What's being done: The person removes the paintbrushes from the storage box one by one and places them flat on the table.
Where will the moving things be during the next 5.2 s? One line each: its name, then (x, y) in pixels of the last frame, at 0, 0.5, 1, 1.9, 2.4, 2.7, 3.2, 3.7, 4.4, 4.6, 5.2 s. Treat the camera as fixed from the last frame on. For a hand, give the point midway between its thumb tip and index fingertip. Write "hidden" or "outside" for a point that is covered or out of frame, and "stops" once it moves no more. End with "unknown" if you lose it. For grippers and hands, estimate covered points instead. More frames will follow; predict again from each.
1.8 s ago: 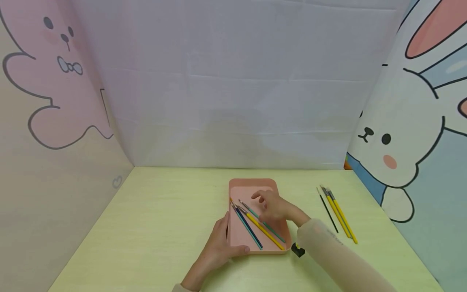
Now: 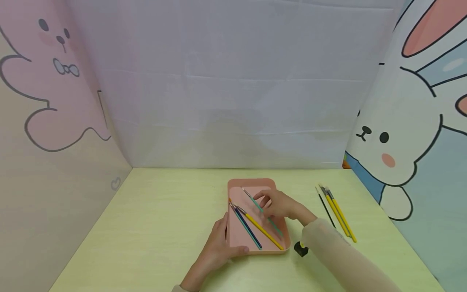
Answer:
thin teal paintbrush: (262, 212) (280, 200) (307, 200) (319, 207) stops
right hand: (258, 207) (276, 195) (304, 196) (317, 203) (318, 202) (319, 203) (319, 199) (289, 189) (255, 197) (251, 203) (249, 217)

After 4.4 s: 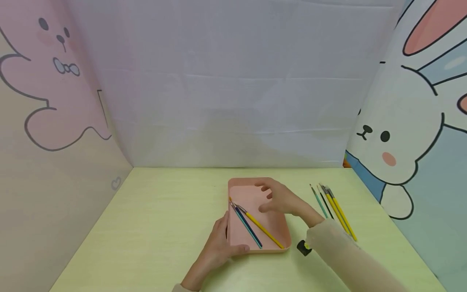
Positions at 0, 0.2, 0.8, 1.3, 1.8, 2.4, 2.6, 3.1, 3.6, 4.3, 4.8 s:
yellow paintbrush: (260, 225) (260, 225) (260, 225) (260, 225) (259, 224) (259, 220) (262, 215) (280, 205) (303, 201) (317, 205) (318, 208)
right hand: (255, 196) (251, 202) (250, 217) (251, 223) (253, 223) (254, 216) (257, 211) (274, 200) (298, 196) (314, 199) (314, 202)

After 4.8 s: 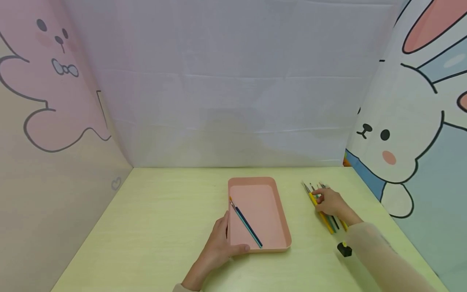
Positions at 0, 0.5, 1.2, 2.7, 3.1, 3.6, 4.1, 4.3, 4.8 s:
dark blue paintbrush: (246, 221) (246, 221) (246, 221) (246, 221) (245, 220) (251, 218) (253, 217) (254, 216) (262, 206)
right hand: (314, 202) (313, 201) (275, 193) (242, 214) (241, 215) (247, 216) (249, 214) (249, 213) (258, 200)

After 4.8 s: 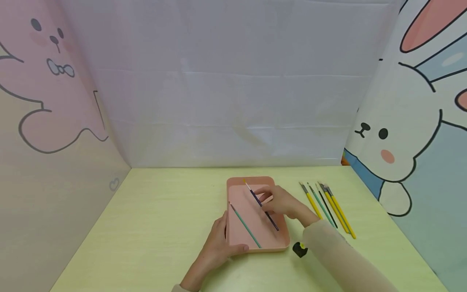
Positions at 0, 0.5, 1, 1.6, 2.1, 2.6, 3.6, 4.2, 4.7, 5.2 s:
dark blue paintbrush: (262, 206) (287, 197) (303, 200) (307, 205) (308, 207) (309, 207) hidden (306, 208) stops
right hand: (257, 200) (283, 192) (300, 196) (304, 201) (306, 202) (307, 201) (266, 189) (247, 207) (242, 218) (242, 222)

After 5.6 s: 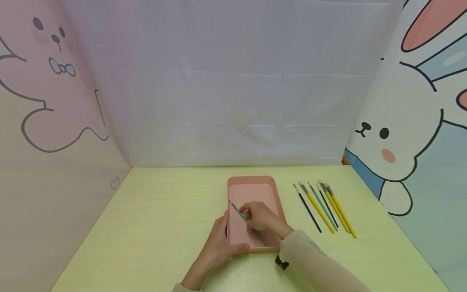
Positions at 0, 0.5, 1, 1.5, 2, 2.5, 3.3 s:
thin teal paintbrush: (248, 222) (251, 214) (266, 203) (287, 196) (299, 201) (300, 204) (300, 207)
right hand: (244, 220) (248, 208) (262, 197) (283, 191) (295, 196) (297, 200) (298, 201)

